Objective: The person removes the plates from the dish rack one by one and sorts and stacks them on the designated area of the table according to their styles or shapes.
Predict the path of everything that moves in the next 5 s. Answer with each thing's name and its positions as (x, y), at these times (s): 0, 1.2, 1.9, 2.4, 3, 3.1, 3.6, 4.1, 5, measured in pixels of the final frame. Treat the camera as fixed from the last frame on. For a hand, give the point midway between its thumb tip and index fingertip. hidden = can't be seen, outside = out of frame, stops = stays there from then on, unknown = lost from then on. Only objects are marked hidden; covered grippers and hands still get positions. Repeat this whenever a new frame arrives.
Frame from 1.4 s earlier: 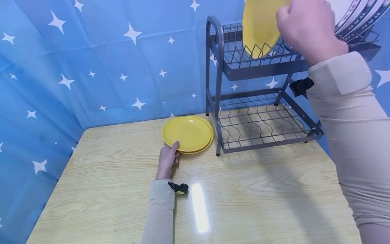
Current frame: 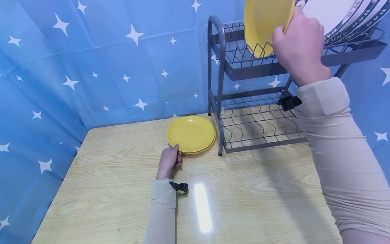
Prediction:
yellow plate: (267, 19) (269, 17) (283, 15) (293, 16) (316, 20) (320, 21) (337, 33) (338, 55) (333, 69)
right hand: (291, 21) (294, 22) (298, 24) (300, 29) (302, 39) (303, 42) (315, 61) (313, 86) (307, 101)

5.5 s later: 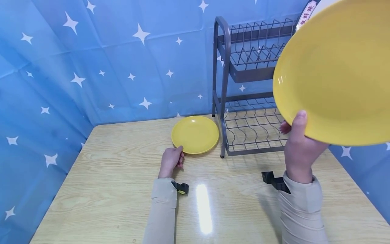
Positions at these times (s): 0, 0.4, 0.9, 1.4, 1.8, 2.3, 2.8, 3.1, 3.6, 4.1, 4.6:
yellow plate: (342, 73) (347, 73) (343, 72) (333, 72) (313, 72) (268, 82) (246, 96) (230, 107) (219, 113) (216, 113) (209, 114)
left hand: (187, 152) (187, 151) (186, 147) (182, 136) (183, 134) (187, 137) (192, 141) (194, 143) (190, 149) (190, 147) (183, 143)
right hand: (312, 107) (320, 107) (319, 108) (314, 111) (294, 117) (274, 120) (266, 124) (258, 127) (252, 128) (250, 128) (253, 123)

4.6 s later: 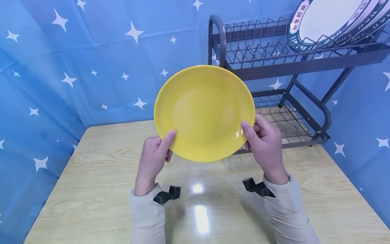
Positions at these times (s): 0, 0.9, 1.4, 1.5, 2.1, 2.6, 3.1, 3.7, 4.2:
yellow plate: (204, 113) (200, 114) (197, 115) (195, 115) (186, 111) (175, 109) (175, 113) (181, 123) (182, 130)
left hand: (179, 143) (176, 137) (172, 135) (171, 135) (165, 133) (161, 134) (164, 136) (173, 143) (176, 148)
right hand: (248, 122) (243, 123) (245, 126) (245, 126) (252, 118) (276, 106) (316, 88) (361, 45) (376, 19)

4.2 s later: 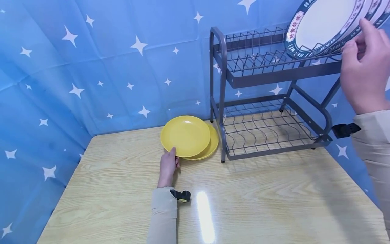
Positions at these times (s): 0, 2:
yellow plate: (186, 136) (193, 140)

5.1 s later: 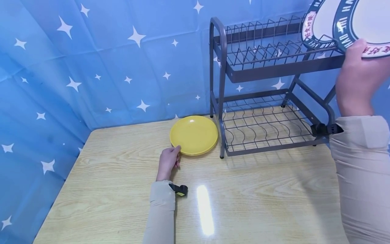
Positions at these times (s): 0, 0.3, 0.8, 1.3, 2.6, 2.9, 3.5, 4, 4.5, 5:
white plate with green lettered rim: (373, 17) (375, 21) (381, 27) (373, 37) hidden hidden (264, 98) (237, 110) (218, 130) (216, 130)
left hand: (184, 152) (184, 152) (184, 152) (183, 151) (183, 145) (182, 139) (188, 139) (191, 141) stops
right hand: (380, 32) (376, 42) (376, 49) (370, 61) unknown

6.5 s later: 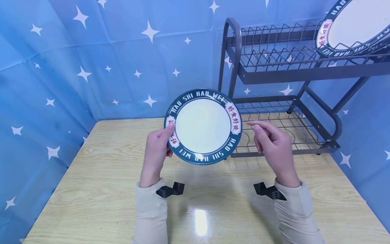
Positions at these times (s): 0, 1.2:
white plate with green lettered rim: (203, 126) (171, 110)
left hand: (179, 131) (159, 125)
right hand: (258, 125) (296, 115)

